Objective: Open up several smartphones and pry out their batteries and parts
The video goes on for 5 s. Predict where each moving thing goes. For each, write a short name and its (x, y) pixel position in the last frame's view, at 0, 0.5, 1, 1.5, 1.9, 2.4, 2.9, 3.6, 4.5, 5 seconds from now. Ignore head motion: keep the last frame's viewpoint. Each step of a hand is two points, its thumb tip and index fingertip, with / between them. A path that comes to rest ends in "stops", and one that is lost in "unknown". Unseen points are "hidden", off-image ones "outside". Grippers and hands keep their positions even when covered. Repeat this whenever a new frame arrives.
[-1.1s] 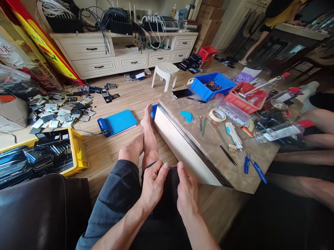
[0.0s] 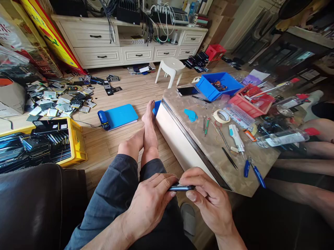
dark smartphone with cracked screen: (181, 188) (181, 178) (181, 187) (180, 181) (173, 179) (162, 174) (162, 190) (159, 192) (157, 181) (165, 176)
left hand: (174, 190)/(182, 182) (172, 183)/(173, 180) (181, 208)/(174, 198) (170, 189)/(161, 204) (169, 180)/(162, 171) (162, 183)/(156, 169) (169, 192)/(165, 173) (162, 177)/(166, 178) (163, 174)/(162, 173) (165, 174)/(168, 173)
right hand: (187, 191)/(180, 185) (198, 167)/(190, 167) (207, 165)/(197, 167) (201, 164)/(190, 169) (191, 159)/(185, 167) (172, 172)/(170, 161) (166, 176)/(162, 161) (170, 170)/(170, 172) (220, 139)/(218, 141) (170, 172)/(164, 168)

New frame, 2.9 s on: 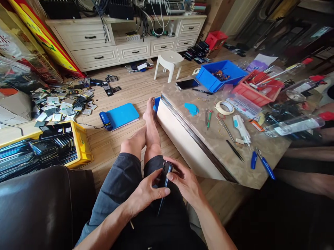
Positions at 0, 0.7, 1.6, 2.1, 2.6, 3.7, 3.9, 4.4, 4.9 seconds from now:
dark smartphone with cracked screen: (164, 186) (162, 188) (160, 178) (167, 172) (170, 183) (155, 174) (159, 180) (161, 169) (149, 178)
yellow rubber band: hidden hidden hidden hidden hidden (168, 183) (169, 174) (164, 174) (160, 174)
left hand: (171, 188)/(168, 169) (164, 174)/(169, 175) (164, 170)/(164, 169) (166, 171)/(170, 169) (160, 171)/(164, 165) (152, 177)/(156, 168) (151, 180)/(161, 173) (151, 178)/(154, 170) (150, 166)/(148, 160)
right hand: (167, 172)/(164, 158) (171, 166)/(172, 168) (224, 132)/(222, 134) (172, 168)/(166, 164) (183, 162)/(174, 158) (189, 163)/(182, 163) (171, 168)/(167, 165) (144, 189)/(146, 187) (176, 179)/(175, 181)

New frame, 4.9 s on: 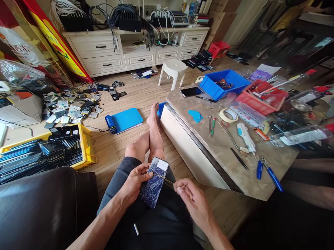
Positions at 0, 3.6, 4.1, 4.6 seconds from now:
stack of banded phones: hidden hidden (39, 134) outside

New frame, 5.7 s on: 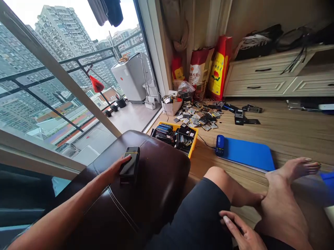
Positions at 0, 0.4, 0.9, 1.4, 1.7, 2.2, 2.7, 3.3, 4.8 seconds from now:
glossy black smartphone: hidden hidden (122, 164) (139, 164) (185, 205) outside outside outside outside
blue phone housing without screen: hidden hidden hidden (142, 164) (190, 205) outside outside outside outside
yellow rubber band: hidden hidden hidden (142, 154) (199, 193) (246, 246) outside outside hidden
left hand: (135, 157)/(135, 157) (135, 157)/(130, 146) (127, 160)/(123, 150) (149, 158)/(142, 144) (194, 189)/(200, 179) outside (248, 246)/outside outside outside
right hand: (224, 204)/(222, 202) (242, 147)/(241, 146) (255, 151)/(250, 149) (214, 201)/(211, 190) (215, 207)/(210, 199) outside outside outside unknown

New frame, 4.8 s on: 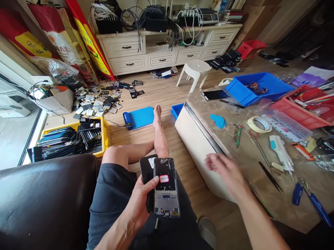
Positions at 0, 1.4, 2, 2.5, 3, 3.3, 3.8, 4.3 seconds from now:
glossy black smartphone: (147, 177) hidden (230, 138) (255, 122) (256, 129) stops
blue phone housing without screen: (166, 187) outside outside outside (318, 144) (312, 142) (309, 144) (307, 144)
right hand: (213, 155)/(209, 158) (323, 225)/(308, 217) outside (315, 150)/(302, 148) (294, 143)/(287, 143) (290, 143)/(282, 144) (291, 144)/(278, 145) (290, 144)/(274, 146)

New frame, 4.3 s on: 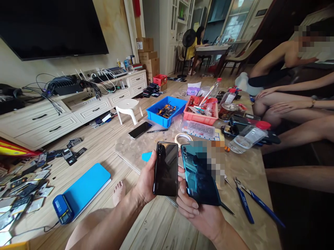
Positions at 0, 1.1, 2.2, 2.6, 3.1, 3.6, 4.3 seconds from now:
glossy black smartphone: (166, 169) (164, 169) (158, 167) (159, 169) (161, 166) stops
blue phone housing without screen: (200, 174) (196, 175) (190, 167) (184, 169) stops
left hand: (155, 150)/(179, 154) (153, 150)/(176, 154) (162, 155)/(156, 143) (171, 161)/(154, 140) stops
right hand: (190, 183)/(183, 191) (186, 183)/(180, 189) (201, 173)/(195, 183) (197, 174)/(190, 179) (196, 174)/(190, 179) stops

